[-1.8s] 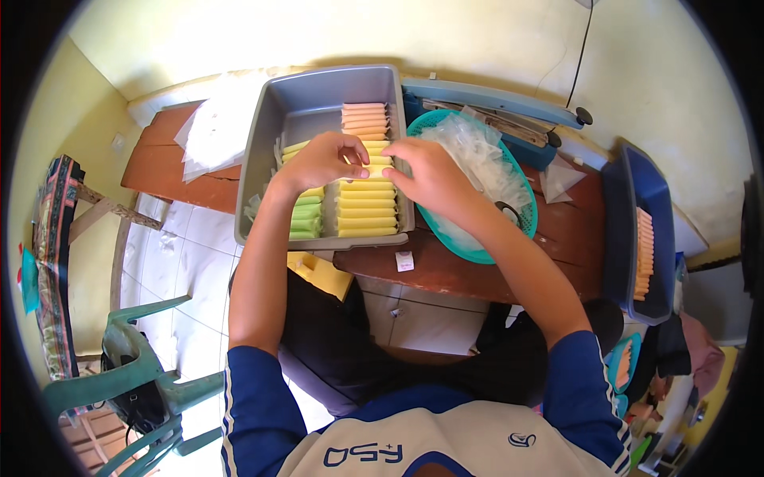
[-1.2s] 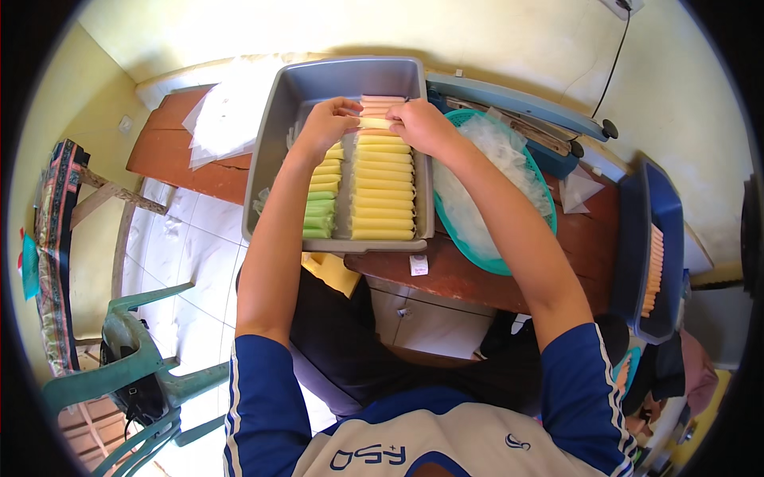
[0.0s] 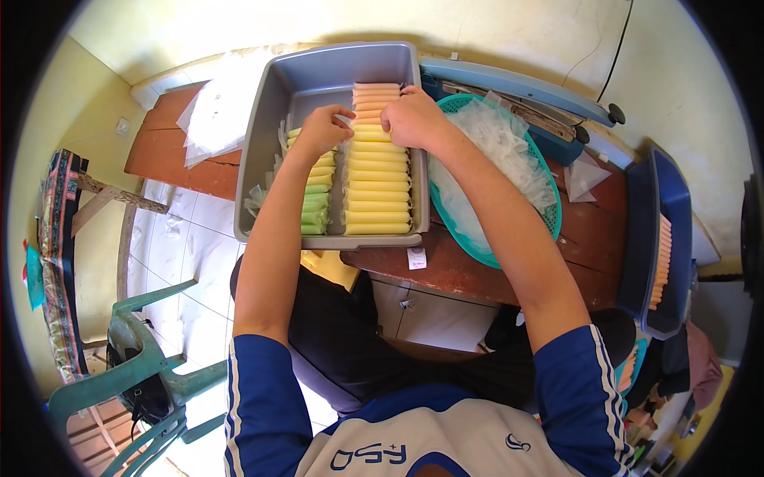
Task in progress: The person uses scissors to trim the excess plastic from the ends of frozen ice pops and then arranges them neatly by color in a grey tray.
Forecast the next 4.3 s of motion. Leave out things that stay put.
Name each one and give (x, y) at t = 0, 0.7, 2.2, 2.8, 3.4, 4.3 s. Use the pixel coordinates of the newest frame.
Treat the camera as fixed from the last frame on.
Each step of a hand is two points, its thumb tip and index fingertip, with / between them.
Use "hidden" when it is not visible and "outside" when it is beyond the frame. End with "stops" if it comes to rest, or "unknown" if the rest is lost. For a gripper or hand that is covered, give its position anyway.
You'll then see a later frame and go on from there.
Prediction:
left hand: (350, 134)/(353, 119) (353, 132)/(354, 122) (360, 132)/(345, 127) (419, 124)/(408, 120) (330, 131)/(327, 124) (301, 158)/(308, 143)
right hand: (404, 130)/(393, 131) (399, 130)/(396, 135) (390, 124)/(389, 127) (502, 167)/(501, 156) (368, 156)/(365, 149) (329, 139)/(329, 140)

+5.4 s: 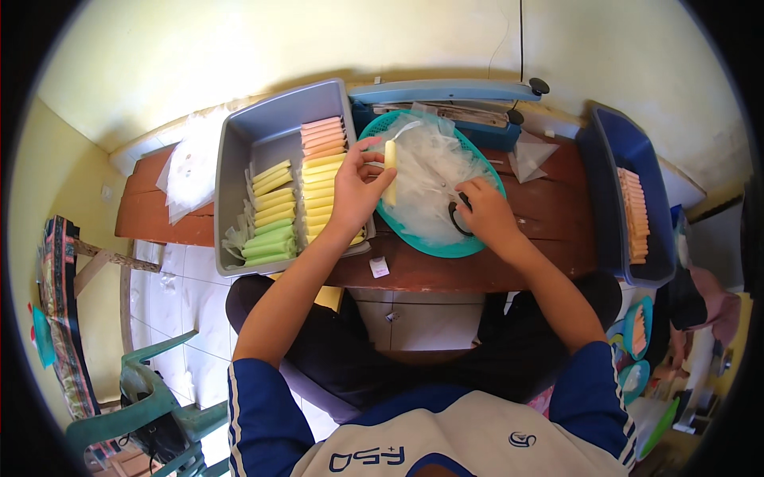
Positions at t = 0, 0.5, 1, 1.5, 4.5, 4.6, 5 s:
black-handled scissors: (455, 205) (457, 201) (465, 186) (445, 200) (446, 205) (446, 205) (452, 202)
yellow ice pop: (390, 172) (377, 172) (366, 161) (365, 159) hidden (378, 172) (377, 172)
left hand: (394, 172)/(381, 141) (385, 175)/(375, 145) (373, 170)/(370, 140) (369, 167)/(373, 141) unknown
right hand: (459, 207)/(458, 188) (466, 203)/(459, 186) (457, 198)/(456, 173) (444, 216)/(432, 207) (440, 214)/(432, 212) (439, 214)/(431, 212) (441, 212)/(436, 207)

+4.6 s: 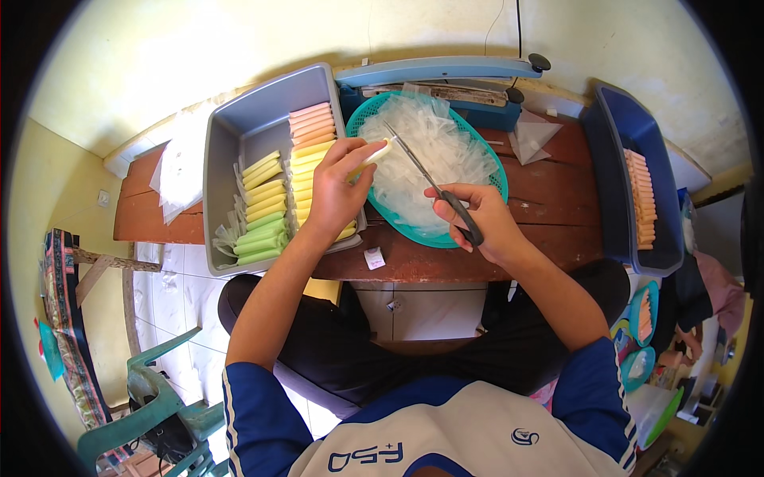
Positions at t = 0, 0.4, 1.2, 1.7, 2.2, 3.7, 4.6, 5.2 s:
black-handled scissors: (441, 194) (447, 190) (441, 195) (441, 195) (441, 195) (440, 196) (456, 173) (443, 205)
yellow ice pop: (368, 160) (367, 159) (367, 158) (367, 159) (367, 160) (368, 161) (365, 155) (326, 150)
left hand: (373, 169)/(383, 142) (371, 168)/(383, 141) (373, 168)/(381, 141) (374, 168)/(383, 142) (373, 169)/(384, 143) (368, 169)/(387, 149) (367, 164)/(377, 137) (323, 155)/(323, 129)
right hand: (433, 204)/(427, 201) (436, 201)/(432, 195) (436, 200)/(426, 204) (436, 200)/(426, 204) (435, 202)/(426, 204) (434, 203)/(426, 206) (447, 197)/(455, 171) (359, 140)/(359, 120)

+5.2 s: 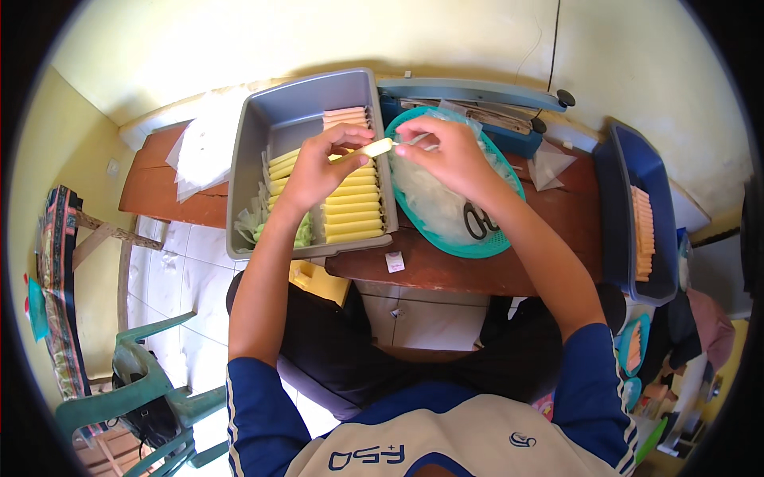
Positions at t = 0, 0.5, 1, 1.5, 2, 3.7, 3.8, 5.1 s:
yellow ice pop: (369, 151) (342, 141) (349, 140) (351, 138) (340, 127) (338, 127) (339, 127) (337, 135)
left hand: (364, 155)/(368, 131) (342, 146)/(348, 127) (347, 148)/(354, 126) (352, 149)/(354, 124) (342, 138)/(343, 112) (339, 134)/(344, 113) (340, 135)/(345, 114) (336, 142)/(339, 127)
right hand: (404, 147)/(404, 128) (367, 130)/(363, 123) (377, 116)/(369, 121) (381, 120)/(371, 115) (360, 117)/(357, 112) (357, 109)/(354, 111) (358, 109)/(354, 111) (356, 119)/(356, 117)

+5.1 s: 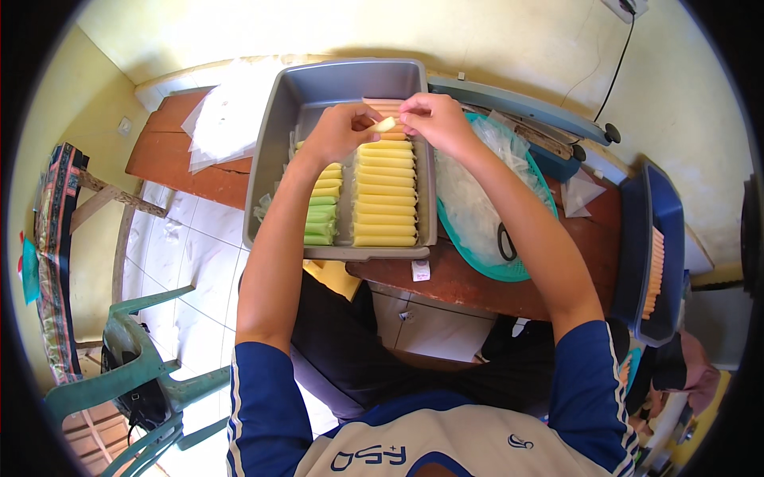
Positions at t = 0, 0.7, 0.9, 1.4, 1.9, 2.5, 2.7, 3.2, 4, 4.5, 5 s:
yellow ice pop: (378, 128) (375, 126) (379, 129) (380, 139) stops
yellow ice pop: hidden hidden hidden hidden hidden hidden hidden (327, 154) (319, 158) (330, 129) (454, 159)
left hand: (376, 135)/(381, 119) (364, 118)/(359, 109) (360, 126)/(356, 122) (355, 133)/(356, 130) (359, 136)/(359, 135) (360, 142)/(362, 137) (359, 142)/(362, 134) (314, 159)/(316, 146) (307, 171)/(312, 167) (327, 140)/(324, 150) (452, 156)/(453, 153)
right hand: (403, 114)/(401, 111) (390, 126)/(389, 116) (396, 126)/(397, 122) (406, 138)/(406, 135) (408, 136)/(406, 139) (408, 135)/(406, 139) (410, 134)/(407, 139) (393, 129)/(387, 126) (332, 150)/(331, 152) (340, 132)/(338, 127) (492, 202)/(497, 189)

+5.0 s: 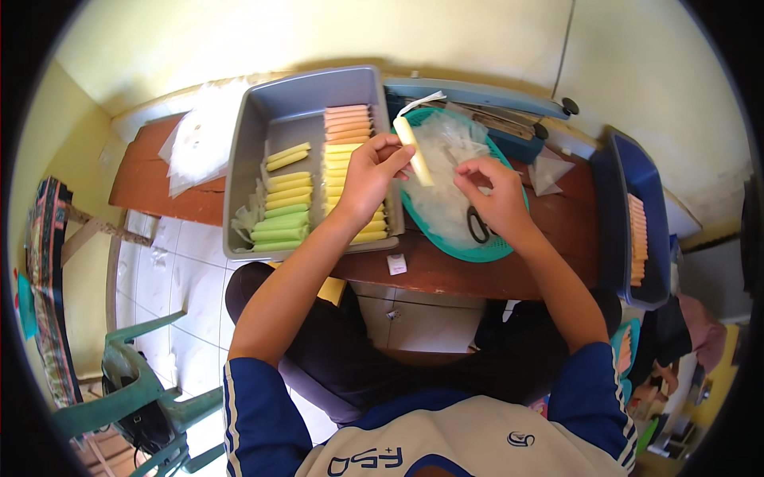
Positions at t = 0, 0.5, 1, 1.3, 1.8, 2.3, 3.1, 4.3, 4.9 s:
black-handled scissors: (474, 215) (475, 204) (510, 195) (500, 204) (491, 202) (490, 204) (488, 204) (490, 203) (492, 189)
yellow ice pop: (413, 150) (418, 163) (408, 147) (407, 150) (419, 158) (420, 164) (421, 166) (423, 168) (414, 153)
left hand: (411, 147)/(412, 146) (422, 163)/(411, 155) (412, 156)/(404, 139) (410, 157)/(404, 141) (420, 167)/(417, 149) (423, 170)/(422, 154) (424, 173)/(424, 156) (426, 175)/(426, 157) (414, 164)/(410, 145)
right hand: (457, 187)/(460, 174) (476, 219)/(480, 202) (500, 208)/(500, 183) (507, 221)/(479, 200) (495, 214)/(471, 207) (491, 213)/(471, 207) (483, 216)/(471, 208) (483, 215)/(472, 206) (482, 208)/(489, 184)

